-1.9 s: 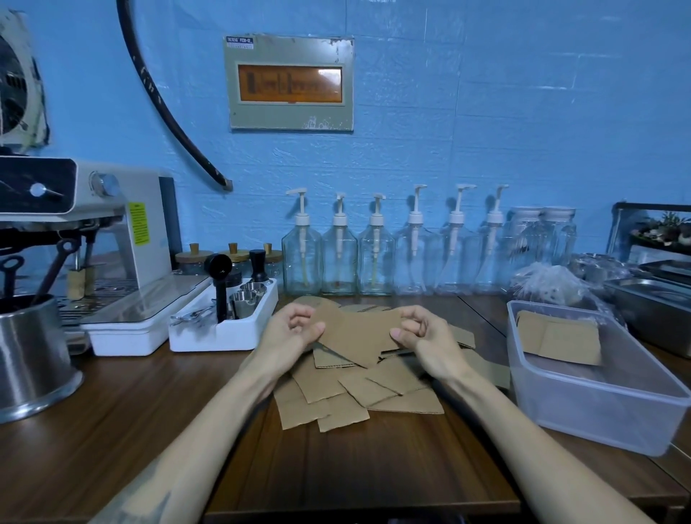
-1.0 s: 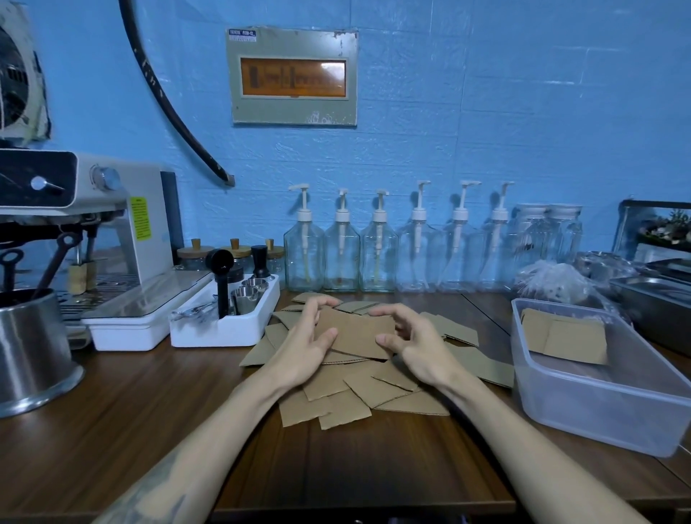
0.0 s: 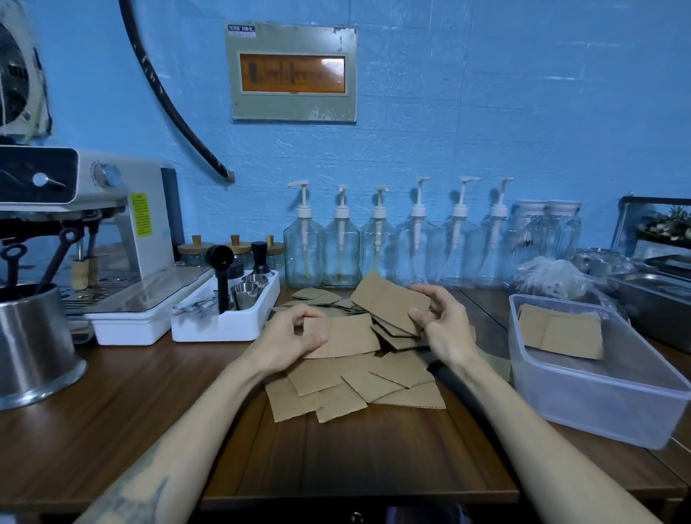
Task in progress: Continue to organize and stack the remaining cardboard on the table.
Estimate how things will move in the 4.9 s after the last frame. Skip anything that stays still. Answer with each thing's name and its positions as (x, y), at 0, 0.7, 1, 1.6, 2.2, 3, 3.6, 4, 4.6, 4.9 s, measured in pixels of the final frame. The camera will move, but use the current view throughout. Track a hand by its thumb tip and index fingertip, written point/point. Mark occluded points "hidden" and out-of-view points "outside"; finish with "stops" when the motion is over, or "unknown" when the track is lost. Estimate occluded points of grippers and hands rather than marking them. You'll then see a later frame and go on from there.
stack of brown cardboard sleeves: (391, 304) (354, 333) (350, 335) (354, 329) (363, 331) (366, 330) (364, 331) (359, 336) (331, 342) (332, 344)
brown cardboard sleeve: (294, 400) (294, 400) (294, 400) (294, 400) (294, 400) (319, 349) (313, 327) (314, 322) hidden hidden
left hand: (326, 339)/(327, 321) (338, 327)/(320, 294) (341, 328)/(344, 312) (311, 316)/(314, 305) (323, 381)/(323, 357) (317, 336)/(316, 328) (310, 318)/(307, 289) (308, 319)/(291, 312) (322, 340)/(319, 311) (323, 342)/(319, 304)
right hand: (413, 310)/(410, 288) (382, 318)/(369, 306) (370, 338)/(360, 311) (380, 330)/(371, 308) (389, 329)/(380, 309) (386, 329)/(376, 308) (381, 330)/(374, 310) (381, 331)/(368, 311) (357, 346)/(347, 318) (351, 348)/(339, 315)

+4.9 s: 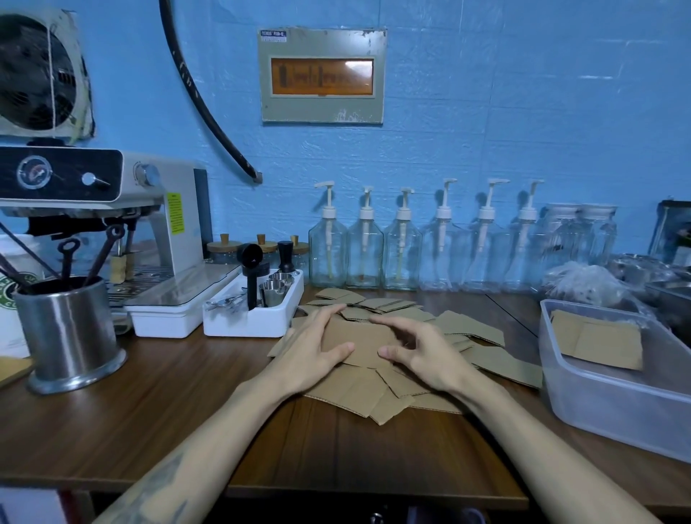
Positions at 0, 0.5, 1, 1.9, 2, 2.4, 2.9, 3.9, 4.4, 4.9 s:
stack of brown cardboard sleeves: (360, 342) (361, 342) (375, 333) (394, 334) (389, 335) (388, 336) (384, 341) (358, 345) (356, 346) (377, 336)
brown cardboard sleeve: (333, 385) (333, 385) (333, 385) (348, 340) (352, 339) (353, 341) (340, 312) hidden hidden hidden
left hand: (351, 340)/(347, 303) (349, 341)/(355, 310) (340, 379)/(328, 357) (344, 329)/(326, 322) (349, 328)/(328, 322) (346, 338)/(349, 329) (337, 325)/(313, 277) (355, 342)/(357, 316) (349, 341)/(348, 315) (356, 365)/(349, 344)
right hand: (378, 347)/(367, 315) (382, 343)/(370, 311) (401, 339)/(392, 310) (402, 340)/(392, 313) (403, 339)/(392, 313) (399, 341)/(391, 312) (398, 340)/(389, 314) (369, 348)/(362, 314) (378, 346)/(365, 315) (402, 341)/(391, 314)

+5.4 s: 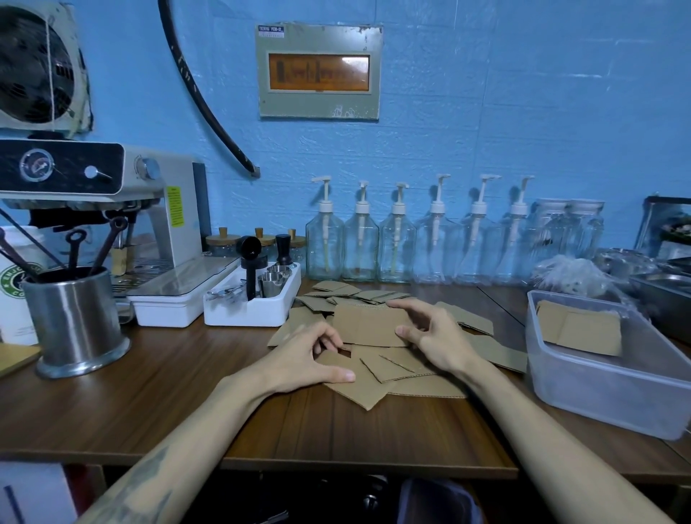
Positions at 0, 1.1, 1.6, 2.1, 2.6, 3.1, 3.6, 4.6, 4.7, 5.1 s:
stack of brown cardboard sleeves: (370, 325) (377, 328) (381, 328) (356, 332) (354, 333) (349, 331) (343, 333) (337, 334) (333, 335) (347, 335)
brown cardboard sleeve: (356, 382) (345, 317) (345, 320) hidden hidden hidden hidden hidden hidden hidden
brown cardboard sleeve: (409, 362) (409, 362) (409, 362) (409, 362) (409, 362) (409, 362) (388, 369) (376, 312) (358, 311) hidden
left hand: (353, 375)/(343, 347) (337, 310)/(330, 290) (334, 318)/(319, 317) (354, 335)/(340, 289) (349, 337)/(349, 309) (337, 333)/(343, 304) (332, 339)/(337, 306) (340, 347)/(338, 309) (339, 342)/(338, 309) (337, 340)/(340, 313)
right hand: (398, 329)/(386, 304) (392, 329)/(383, 304) (394, 329)/(382, 305) (377, 337)/(368, 302) (376, 330)/(362, 302) (405, 328)/(397, 318) (393, 358)/(383, 339) (404, 288)/(407, 253) (398, 299)/(397, 264) (372, 331)/(376, 308)

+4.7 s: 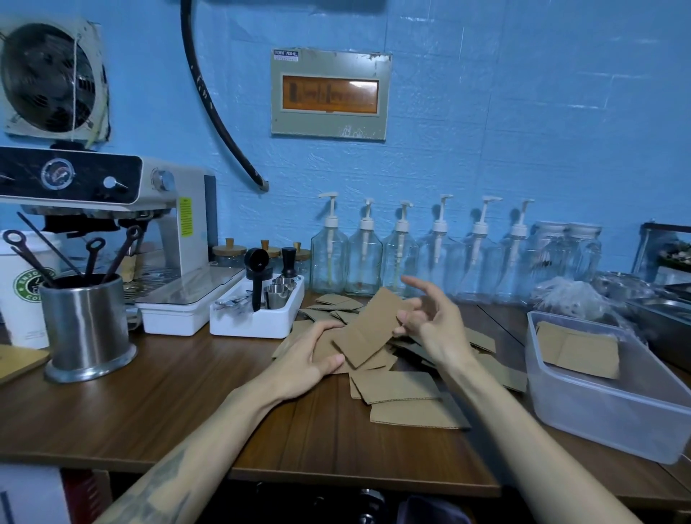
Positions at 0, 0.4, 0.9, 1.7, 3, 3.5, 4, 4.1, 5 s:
stack of brown cardboard sleeves: (337, 349) (351, 350) (348, 352) (350, 347) (346, 354) (354, 355) (355, 354) (354, 355) (347, 355)
brown cardboard sleeve: (419, 413) (419, 413) (419, 413) (419, 413) (419, 413) (419, 413) (407, 413) (405, 401) hidden
right hand: (403, 316)/(402, 282) (376, 347)/(380, 324) (369, 353)/(361, 317) (385, 398)/(391, 355) (367, 355)/(363, 315) (386, 355)/(390, 327) (381, 417)/(384, 381) (385, 395)/(384, 370) (366, 358)/(368, 314)

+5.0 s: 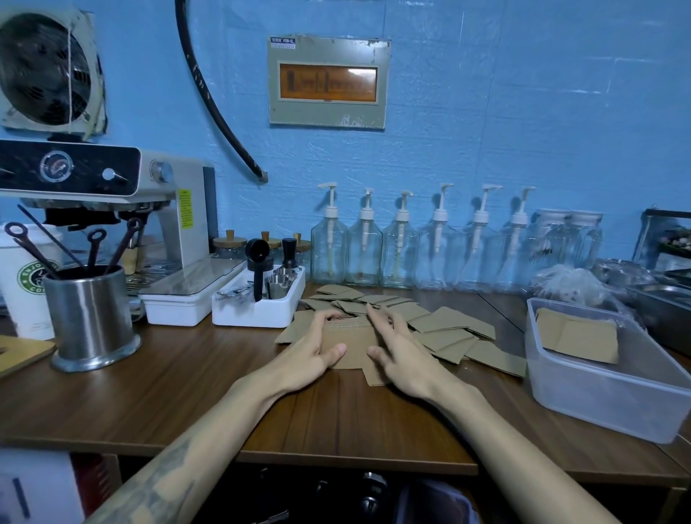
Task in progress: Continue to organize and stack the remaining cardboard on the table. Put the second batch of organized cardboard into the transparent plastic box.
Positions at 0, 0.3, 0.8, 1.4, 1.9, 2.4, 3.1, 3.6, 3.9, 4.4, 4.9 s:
stack of brown cardboard sleeves: (349, 342) (353, 343) (352, 329) (350, 332) (345, 342) (353, 342) (354, 345) (377, 334) (455, 310) (593, 321) (587, 352)
brown cardboard sleeve: (377, 374) (377, 374) (389, 373) (400, 372) (394, 328) hidden hidden hidden hidden hidden hidden
left hand: (346, 344)/(344, 315) (341, 344)/(344, 321) (339, 335)/(338, 311) (338, 337)/(337, 315) (349, 336)/(347, 311) (347, 350)/(348, 314) (345, 353)/(342, 320) (366, 356)/(357, 311) (423, 349)/(413, 308) (538, 338)/(521, 318) (550, 345)/(551, 351)
right hand: (367, 345)/(368, 302) (369, 346)/(364, 317) (375, 365)/(389, 317) (385, 365)/(381, 338) (396, 337)/(415, 289) (361, 346)/(371, 292) (354, 349)/(356, 318) (384, 336)/(387, 307) (457, 311)/(462, 289) (593, 321)/(603, 301) (588, 364)/(589, 338)

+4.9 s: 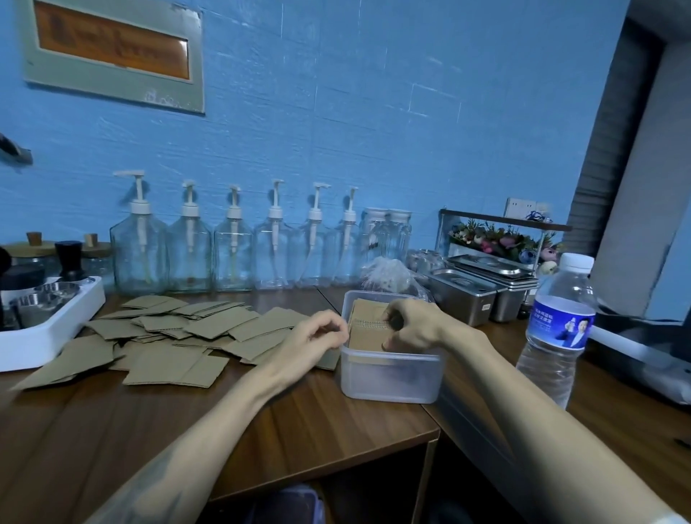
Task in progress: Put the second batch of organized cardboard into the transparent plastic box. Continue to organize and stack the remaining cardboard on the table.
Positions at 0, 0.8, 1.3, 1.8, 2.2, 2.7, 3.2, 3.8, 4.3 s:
left hand: (346, 336)/(346, 342) (340, 331)/(345, 340) (336, 317)/(338, 323) (307, 325)/(310, 316) (189, 327)/(194, 311) (122, 338)/(113, 325) (122, 343)/(131, 321) (111, 329)/(122, 323) (151, 325)/(155, 311)
right hand: (383, 346)/(385, 322) (376, 335)/(378, 306) (377, 335)/(378, 305) (354, 317)/(359, 287) (231, 300)/(238, 279) (172, 344)/(183, 327) (179, 338)/(188, 321) (169, 344)/(177, 318) (178, 331)/(174, 329)

